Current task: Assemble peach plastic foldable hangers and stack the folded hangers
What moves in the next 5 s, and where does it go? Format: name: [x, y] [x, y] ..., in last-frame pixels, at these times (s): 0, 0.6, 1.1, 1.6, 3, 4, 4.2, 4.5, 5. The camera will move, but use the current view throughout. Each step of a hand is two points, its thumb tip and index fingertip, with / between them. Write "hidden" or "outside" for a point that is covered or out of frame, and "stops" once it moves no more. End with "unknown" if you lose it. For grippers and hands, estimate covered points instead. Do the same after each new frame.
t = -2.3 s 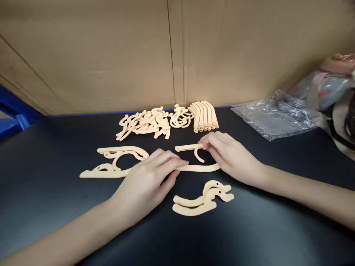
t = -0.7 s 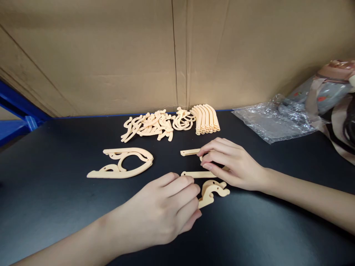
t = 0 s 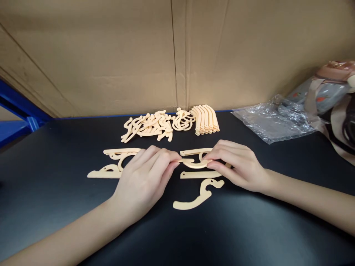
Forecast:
peach notched hanger extension arm: [189, 163] [193, 174] [181, 168] [181, 168] [176, 176] [184, 179] [181, 177] [180, 177] [178, 185]
left hand: [175, 162]/[177, 163] [195, 189]/[180, 189] [181, 173]/[173, 183] [178, 170]/[173, 184] [186, 179]/[171, 184] [187, 180]/[176, 185] [183, 176]/[171, 187] [180, 177]/[178, 185] [184, 182]/[186, 183]
right hand: [208, 165]/[205, 166] [202, 190]/[208, 185] [200, 172]/[202, 170] [199, 182]/[193, 176] [204, 185]/[194, 174] [202, 185]/[194, 178] [202, 188]/[195, 178] [200, 170]/[198, 170] [199, 165]/[193, 163]

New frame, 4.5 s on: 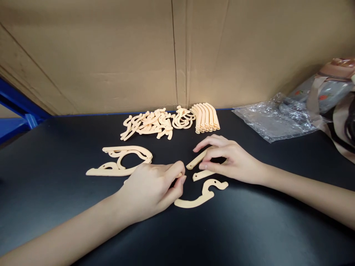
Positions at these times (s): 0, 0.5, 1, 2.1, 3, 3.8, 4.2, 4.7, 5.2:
peach foldable hanger body with hook: [205, 165] [206, 170] [198, 165] [202, 171] [210, 161] stops
peach notched hanger extension arm: [180, 175] [178, 183] [171, 179] [182, 171] [183, 185] [186, 190] [190, 190] [189, 192] [178, 189]
left hand: [180, 175]/[178, 183] [185, 180]/[186, 181] [180, 180]/[177, 182] [177, 171]/[175, 180] [201, 195]/[174, 197] [198, 194]/[177, 198] [194, 189]/[176, 196] [192, 190]/[176, 196] [192, 193]/[177, 198]
right hand: [201, 168]/[199, 168] [200, 163]/[193, 161] [205, 188]/[218, 188] [211, 194]/[216, 187] [218, 187]/[213, 182] [216, 188]/[212, 184] [217, 189]/[213, 183] stops

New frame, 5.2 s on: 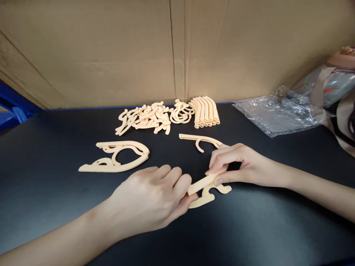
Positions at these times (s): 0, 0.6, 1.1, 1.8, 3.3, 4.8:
peach foldable hanger body with hook: [210, 157] [215, 157] [209, 157] [207, 157] [188, 156] [183, 164]
peach notched hanger extension arm: [175, 186] [160, 183] [191, 166] [189, 170] [185, 143] [186, 146]
peach notched hanger extension arm: [206, 197] [206, 197] [206, 197] [206, 197] [206, 197] [217, 183]
left hand: [190, 190]/[174, 195] [186, 192]/[181, 194] [167, 173]/[187, 180] [186, 183]/[190, 172] [184, 170]/[184, 157] [183, 169]/[185, 156]
right hand: [217, 188]/[210, 181] [213, 168]/[210, 162] [214, 149]/[211, 152] [214, 152]/[209, 154] [214, 167]/[198, 161] [224, 172]/[199, 167]

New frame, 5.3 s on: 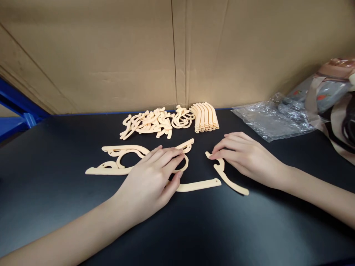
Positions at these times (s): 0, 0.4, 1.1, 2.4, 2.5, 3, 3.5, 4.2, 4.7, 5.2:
peach foldable hanger body with hook: [185, 167] [187, 177] [183, 166] [184, 156] [184, 156] [183, 157] [183, 158] stops
peach notched hanger extension arm: [186, 149] [184, 150] [183, 150] [182, 142] [182, 142] [181, 143] [182, 145] [185, 146] stops
peach notched hanger extension arm: [222, 172] [222, 178] [233, 188] [234, 163] [230, 165] [227, 170] [226, 175] [229, 181] [229, 183] [229, 184]
left hand: [181, 171]/[186, 158] [195, 195]/[201, 174] [199, 199]/[207, 182] [205, 177]/[204, 181] [204, 177]/[203, 181] [205, 178]/[210, 168] [205, 180]/[217, 174] [208, 185]/[220, 178] [208, 186]/[219, 180] [206, 185]/[217, 180]
right hand: [226, 153]/[213, 160] [216, 165]/[218, 160] [223, 169]/[224, 170] [232, 166]/[235, 177] [230, 167]/[228, 177] [230, 174]/[219, 175] [230, 179]/[223, 182] [232, 187]/[230, 182] stops

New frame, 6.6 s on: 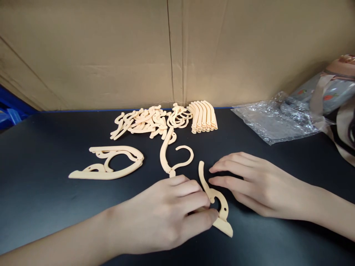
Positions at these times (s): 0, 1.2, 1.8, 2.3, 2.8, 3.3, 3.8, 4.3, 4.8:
peach foldable hanger body with hook: [177, 169] [181, 175] [184, 183] [195, 181] [215, 178] [212, 182] [213, 185] [214, 189] [206, 182]
peach notched hanger extension arm: [170, 141] [181, 142] [184, 152] [180, 161] [197, 172] [198, 184] [201, 195] [200, 198] [194, 191]
peach notched hanger extension arm: [211, 194] [199, 204] [223, 213] [224, 181] [217, 163] [203, 168] [206, 172] [170, 164] [136, 156]
left hand: [209, 217]/[217, 216] [176, 150]/[185, 149] [178, 151]/[186, 149] [169, 162]/[187, 148] [186, 174]/[202, 159] [202, 198]/[207, 157] [202, 201]/[213, 169] [201, 207]/[216, 169] [197, 195]/[212, 165]
right hand: [228, 186]/[211, 184] [224, 254]/[203, 233] [223, 235]/[208, 238] [228, 178]/[209, 181] [228, 166]/[220, 160] [221, 183]/[212, 166] [220, 212]/[211, 195] [218, 208]/[207, 192] [220, 201]/[207, 185]

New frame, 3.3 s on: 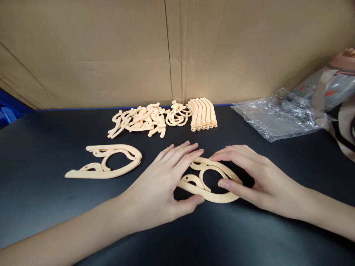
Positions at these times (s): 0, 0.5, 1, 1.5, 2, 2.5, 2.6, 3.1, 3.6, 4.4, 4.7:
peach foldable hanger body with hook: [211, 180] [213, 184] [213, 188] [205, 180] [109, 154] [102, 159] [103, 160] [108, 161] stops
peach notched hanger extension arm: [197, 183] [201, 194] [199, 197] [193, 189] [93, 162] [83, 163] [86, 164] [92, 167] stops
peach notched hanger extension arm: [202, 166] [205, 171] [169, 163] [133, 155] [97, 147] [93, 149] [94, 149] [98, 153] stops
left hand: [201, 197]/[206, 155] [201, 199]/[212, 167] [200, 206]/[215, 168] [195, 194]/[211, 163] [97, 165]/[104, 125] [94, 162]/[102, 135] [98, 163]/[104, 136] [103, 173]/[109, 138] [104, 170]/[110, 140] [92, 168]/[102, 138] [92, 168]/[101, 135]
right hand: [220, 181]/[211, 164] [220, 211]/[210, 193] [218, 207]/[206, 191] [220, 199]/[206, 183] [217, 182]/[208, 176] stops

